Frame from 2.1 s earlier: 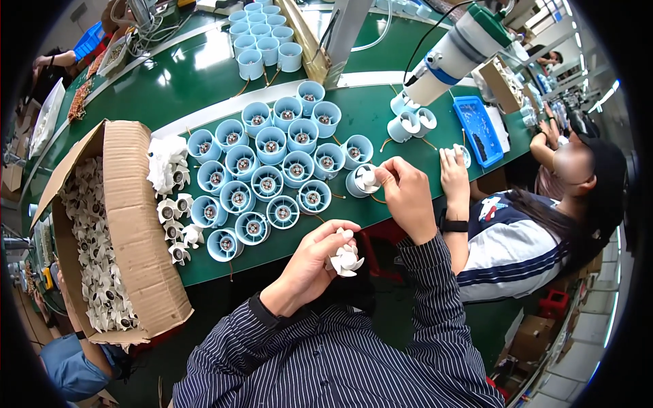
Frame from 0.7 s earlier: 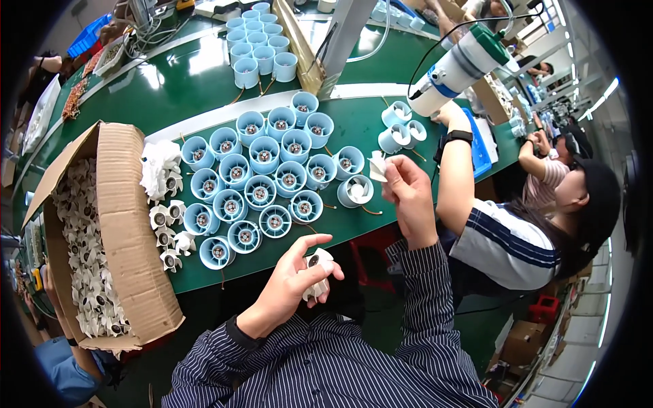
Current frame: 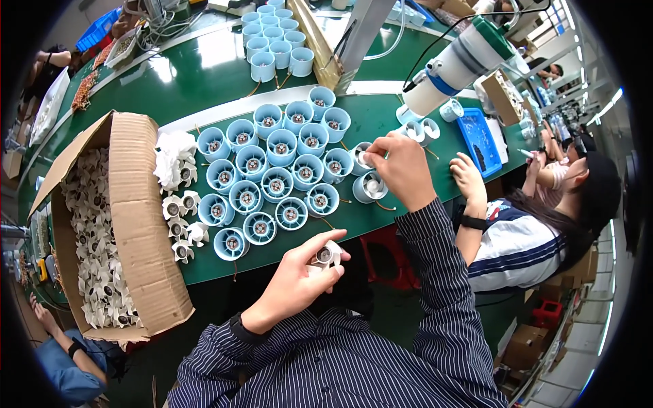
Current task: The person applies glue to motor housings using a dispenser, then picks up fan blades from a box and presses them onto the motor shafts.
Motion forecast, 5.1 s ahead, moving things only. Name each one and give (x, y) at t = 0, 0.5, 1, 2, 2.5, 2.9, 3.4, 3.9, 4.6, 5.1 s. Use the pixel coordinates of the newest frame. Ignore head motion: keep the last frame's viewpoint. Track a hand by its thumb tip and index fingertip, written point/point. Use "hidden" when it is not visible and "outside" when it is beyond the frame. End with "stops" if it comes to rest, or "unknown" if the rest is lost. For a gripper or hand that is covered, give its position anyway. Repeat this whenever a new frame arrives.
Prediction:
white fan blade: (326, 255) (321, 247) (342, 162) (338, 166) stops
white fan blade: hidden hidden hidden (320, 246) (327, 199) (325, 199) stops
white fan blade: hidden hidden hidden (304, 273) (308, 265) (308, 262) (304, 253) (310, 208) (310, 171) (305, 173)
bunch of white fan blades: (325, 261) (319, 259) (322, 269) (308, 266) hidden hidden hidden hidden hidden hidden
left hand: (343, 271)/(346, 235) (341, 261)/(339, 223) (323, 257)/(341, 245) (304, 236)/(331, 230) (309, 242)/(329, 243) (318, 258)/(320, 242) (321, 262)/(310, 225) (305, 249)/(309, 228) (280, 284)/(282, 270) (232, 257)/(220, 230)
right hand: (370, 155)/(375, 150) (339, 248)/(337, 238) (356, 153)/(360, 151) (336, 254)/(337, 242) (342, 197)/(345, 190) (334, 195)/(338, 189) (329, 201)/(331, 195) (331, 200)/(333, 195) (317, 168)/(321, 161) (378, 167)/(371, 151)

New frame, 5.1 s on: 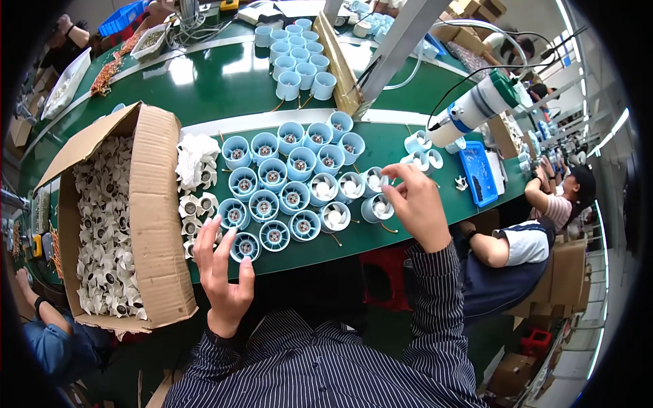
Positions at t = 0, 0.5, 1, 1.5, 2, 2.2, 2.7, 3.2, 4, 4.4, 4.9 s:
light blue motor housing: (379, 208) (378, 209) (384, 190) (405, 179) (405, 179) (405, 179) (405, 179) (405, 179) (405, 179) hidden hidden
light blue motor housing: (374, 181) (372, 180) (398, 159) (418, 143) (418, 143) (418, 143) (418, 143) (418, 143) hidden hidden hidden
light blue motor housing: (350, 187) (354, 193) (375, 166) (399, 155) (399, 155) (399, 155) (399, 155) (399, 155) (399, 155) hidden hidden
light blue motor housing: (335, 217) (335, 217) (335, 217) (335, 217) (335, 217) (330, 221) (385, 202) (387, 204) (389, 201) (380, 200) (404, 175)
light blue motor housing: (322, 189) (322, 189) (322, 189) (322, 189) (322, 189) (319, 190) (379, 177) (384, 177) (385, 176) (382, 173) (399, 165)
white fan blade: (382, 207) (382, 209) (391, 188) (401, 183) (412, 178) (412, 178) (412, 178) (412, 178) (412, 178) hidden hidden
white fan blade: (375, 181) (375, 179) (389, 167) (404, 155) (420, 142) (420, 142) hidden hidden hidden hidden hidden
white fan blade: (351, 186) (356, 192) (381, 163) (393, 158) (404, 153) (404, 153) (404, 153) (404, 153) (404, 153) hidden hidden
white fan blade: (335, 216) (335, 216) (335, 216) (335, 216) (335, 216) (332, 219) hidden hidden (391, 200) hidden hidden
white fan blade: (322, 189) (322, 189) (322, 189) (322, 189) (322, 189) (319, 190) hidden hidden (387, 175) hidden hidden
left hand: (245, 260)/(237, 234) (245, 252)/(235, 224) (245, 254)/(235, 227) (270, 272)/(256, 237) (268, 333)/(263, 319) (270, 319)/(263, 308) (272, 313)/(268, 305) (158, 291)/(149, 267) (117, 273)/(103, 237) (115, 275)/(105, 243) (112, 270)/(106, 247)
right hand: (386, 190)/(381, 176) (383, 203)/(366, 197) (396, 179)/(392, 172) (397, 184)/(395, 165) (346, 217)/(336, 205) (341, 213)/(330, 206) (396, 187)/(391, 183) (389, 198)/(388, 191) (407, 194)/(407, 183) (371, 199)/(376, 181) (395, 174)/(401, 159)

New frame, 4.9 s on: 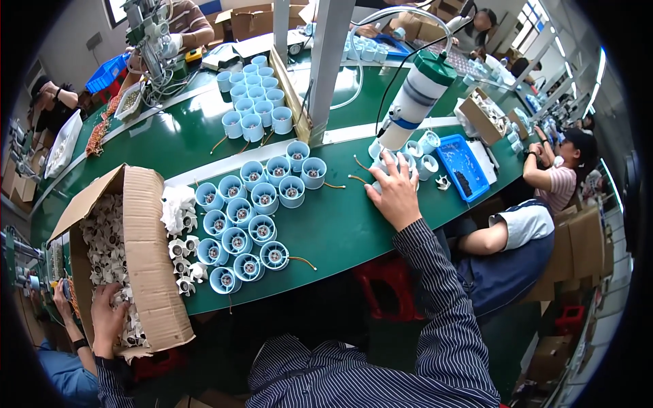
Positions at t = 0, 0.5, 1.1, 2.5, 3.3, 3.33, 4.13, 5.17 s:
light blue motor housing: (366, 179) (382, 168) stops
bunch of white fan blades: (120, 302) (91, 290) (155, 293) (221, 292) (221, 320) (222, 319) (225, 311) (248, 310)
white fan blade: hidden hidden hidden (296, 207) (269, 228) (268, 229) (262, 229) (262, 229)
white fan blade: hidden hidden hidden (252, 266) (252, 266) (252, 266) (252, 254) (282, 250)
left hand: (122, 308)/(115, 288) (97, 297)/(91, 280) (145, 281)/(145, 256) (213, 272)/(226, 251) (219, 313)/(232, 292) (219, 313)/(233, 291) (222, 304)/(236, 282) (250, 305)/(263, 282)
right hand: (369, 189)/(372, 172) (362, 217)/(363, 204) (231, 284)/(214, 266) (298, 214)/(293, 208) (274, 222)/(277, 216) (273, 223)/(276, 217) (263, 256)/(266, 249) (291, 240)/(294, 236)

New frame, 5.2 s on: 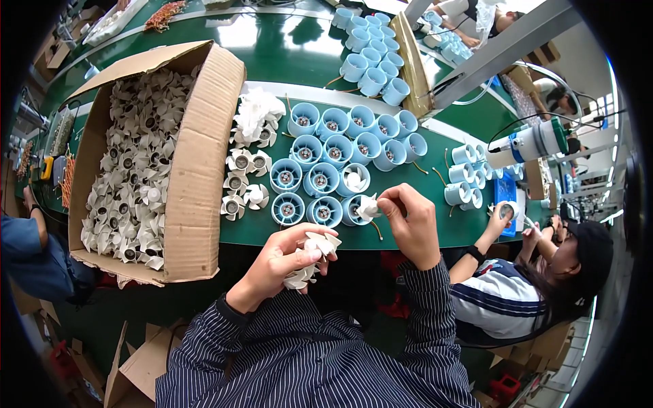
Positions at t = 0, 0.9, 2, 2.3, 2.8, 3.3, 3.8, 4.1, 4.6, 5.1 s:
bunch of white fan blades: (310, 259) (315, 261) (305, 268) (298, 269) (298, 268) (303, 267) (303, 261) (304, 263) (298, 272) (283, 273)
white fan blade: hidden hidden (331, 243) (361, 213) (331, 207) (326, 215) (323, 215) stops
white fan blade: hidden hidden hidden hidden hidden hidden hidden (309, 243) (311, 236) (326, 178)
left hand: (320, 255)/(335, 233) (327, 256)/(340, 235) (320, 262)/(326, 227) (309, 255)/(321, 236) (306, 248)/(316, 244) (312, 249)/(324, 242) (313, 246)/(323, 240) (313, 246)/(324, 242) (306, 246)/(318, 234) (286, 244)/(303, 245)
right hand: (380, 201)/(383, 199) (368, 210)/(371, 205) (342, 240)/(343, 228) (371, 212)/(365, 208) (348, 200)/(353, 198) (337, 211)/(340, 205) (336, 213)/(337, 205) (330, 241)/(331, 231) (333, 230)/(335, 226) (337, 173)/(341, 166)

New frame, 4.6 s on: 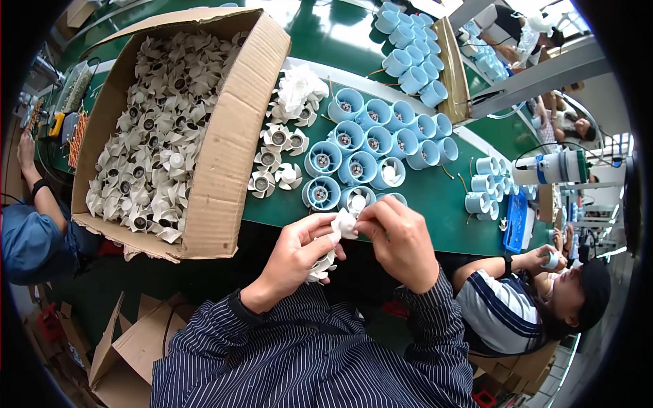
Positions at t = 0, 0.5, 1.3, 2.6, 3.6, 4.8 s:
bunch of white fan blades: (323, 259) (307, 259) (318, 262) (291, 235) (298, 234) (302, 226)
white fan blade: (345, 224) (364, 168) stops
white fan blade: hidden hidden (323, 231) (321, 195) stops
left hand: (337, 233)/(348, 223) (315, 229)/(331, 232) (329, 233)/(333, 211) (288, 222)/(308, 208) (302, 221)/(315, 212) (323, 223)/(318, 187)
right hand: (366, 221)/(370, 217) (375, 164)/(380, 158) (340, 252)/(339, 239) (332, 200)/(329, 189) (347, 152)/(349, 145) (369, 150)/(374, 144)

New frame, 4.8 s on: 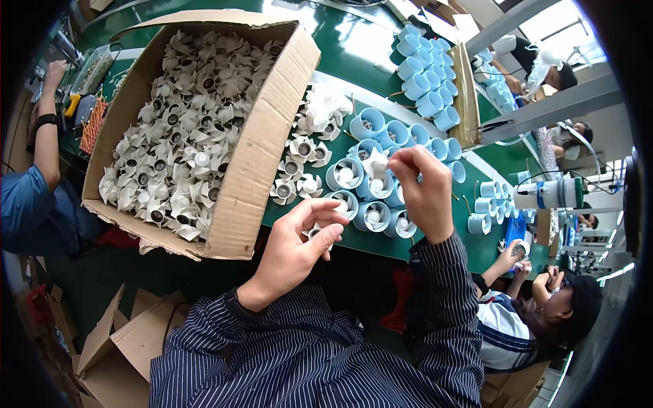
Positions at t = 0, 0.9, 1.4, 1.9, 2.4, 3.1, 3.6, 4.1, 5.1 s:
light blue motor housing: (402, 224) (402, 224) (402, 224) (402, 224) (402, 224) (462, 246) (438, 236) (513, 271) (438, 237)
white fan blade: hidden (340, 219) (402, 157) (394, 159) stops
left hand: (340, 233)/(337, 199) (350, 236)/(344, 193) (341, 239)/(344, 221) (337, 240)/(339, 228) (363, 237)/(364, 232) (390, 276)/(404, 262) (380, 275)/(392, 245) (377, 276)/(388, 251) (373, 277)/(387, 252)
right hand: (387, 168)/(393, 163) (367, 219)/(370, 206) (413, 159)/(418, 157) (400, 158)/(404, 157) (421, 236)/(422, 226) (464, 254)/(481, 233) (434, 241)/(455, 217) (496, 267)/(522, 258) (431, 241)/(454, 221)

